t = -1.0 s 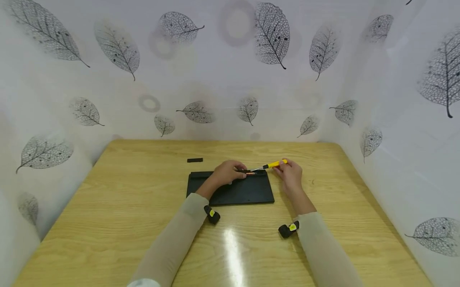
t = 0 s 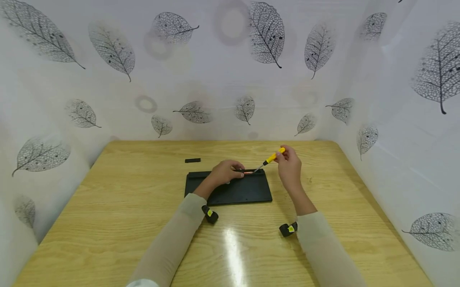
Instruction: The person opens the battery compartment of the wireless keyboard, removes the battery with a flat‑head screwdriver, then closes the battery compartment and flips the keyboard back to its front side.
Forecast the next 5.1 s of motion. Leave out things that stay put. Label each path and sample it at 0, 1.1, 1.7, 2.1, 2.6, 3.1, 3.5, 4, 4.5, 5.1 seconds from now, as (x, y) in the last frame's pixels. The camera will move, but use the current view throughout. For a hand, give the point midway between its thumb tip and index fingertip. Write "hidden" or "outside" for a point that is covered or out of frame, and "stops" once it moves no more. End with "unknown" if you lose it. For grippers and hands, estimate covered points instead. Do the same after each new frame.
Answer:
yellow-handled flat-head screwdriver: (270, 159) (262, 157) (271, 162) (273, 167) (273, 166) (274, 166) (275, 165) (273, 163) (275, 167) (278, 175)
right hand: (278, 148) (263, 148) (280, 152) (285, 161) (284, 162) (286, 161) (287, 157) (281, 153) (283, 164) (284, 178)

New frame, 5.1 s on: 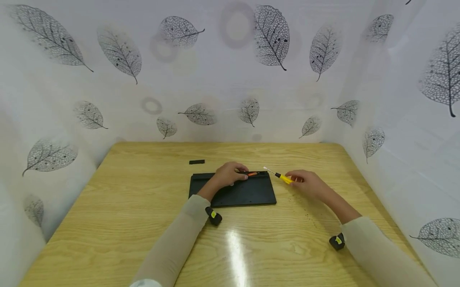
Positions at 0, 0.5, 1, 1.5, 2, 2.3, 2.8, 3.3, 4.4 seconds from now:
yellow-handled flat-head screwdriver: (282, 177) (304, 174) (312, 174) stops
right hand: (289, 180) (309, 178) (316, 178) (316, 177) (300, 170) (279, 171) (264, 171) stops

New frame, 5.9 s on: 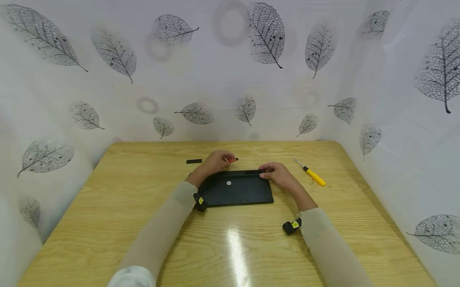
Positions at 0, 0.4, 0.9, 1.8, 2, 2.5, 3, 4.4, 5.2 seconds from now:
black battery compartment cover: (194, 161) (194, 161) (194, 161) (194, 161) (194, 161) (194, 161) (195, 162) (235, 160) (256, 170)
left hand: (233, 162) (227, 163) (226, 163) (215, 154) (207, 154) (195, 159) (195, 160) (234, 160) (255, 168)

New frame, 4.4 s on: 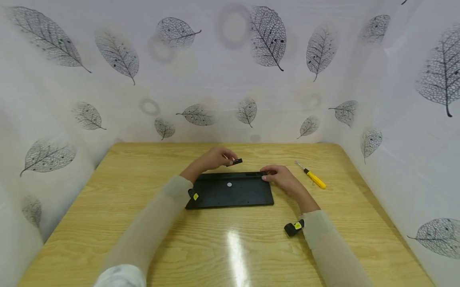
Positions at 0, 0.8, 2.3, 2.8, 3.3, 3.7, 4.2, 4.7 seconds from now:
black battery compartment cover: (236, 162) (256, 171) (256, 174) (256, 174) (257, 174) (256, 174) (257, 174) hidden
left hand: (235, 162) (256, 170) (256, 173) (255, 173) (255, 175) (253, 173) (256, 173) (264, 174)
right hand: (261, 174) (262, 173) (261, 173) (261, 173) (261, 174) (261, 174) (264, 173) (268, 184)

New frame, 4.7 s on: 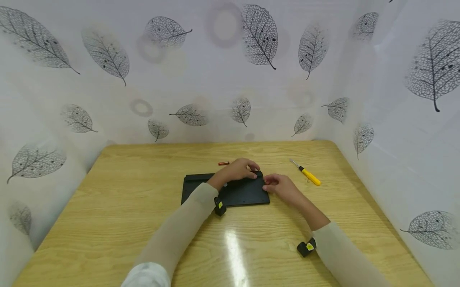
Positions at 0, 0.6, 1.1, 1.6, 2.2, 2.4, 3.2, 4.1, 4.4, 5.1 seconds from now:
black wireless keyboard: (226, 190) (225, 190) (229, 187) (234, 178) (240, 172) (246, 171) (251, 168) (248, 168) (246, 168) (238, 170)
left hand: (259, 173) (263, 174) (266, 168) (265, 154) (264, 134) (265, 129) (254, 123) (246, 122) (245, 129) (236, 146)
right hand: (263, 182) (265, 190) (271, 188) (274, 177) (279, 157) (280, 151) (268, 143) (258, 144) (255, 141) (240, 139)

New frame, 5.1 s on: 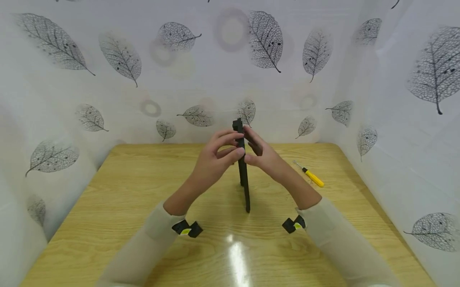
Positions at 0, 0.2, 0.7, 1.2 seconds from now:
black wireless keyboard: (243, 167) (239, 168) (224, 168) (219, 170)
left hand: (242, 144) (234, 146) (205, 150) (187, 155)
right hand: (245, 138) (237, 143) (229, 170) (237, 185)

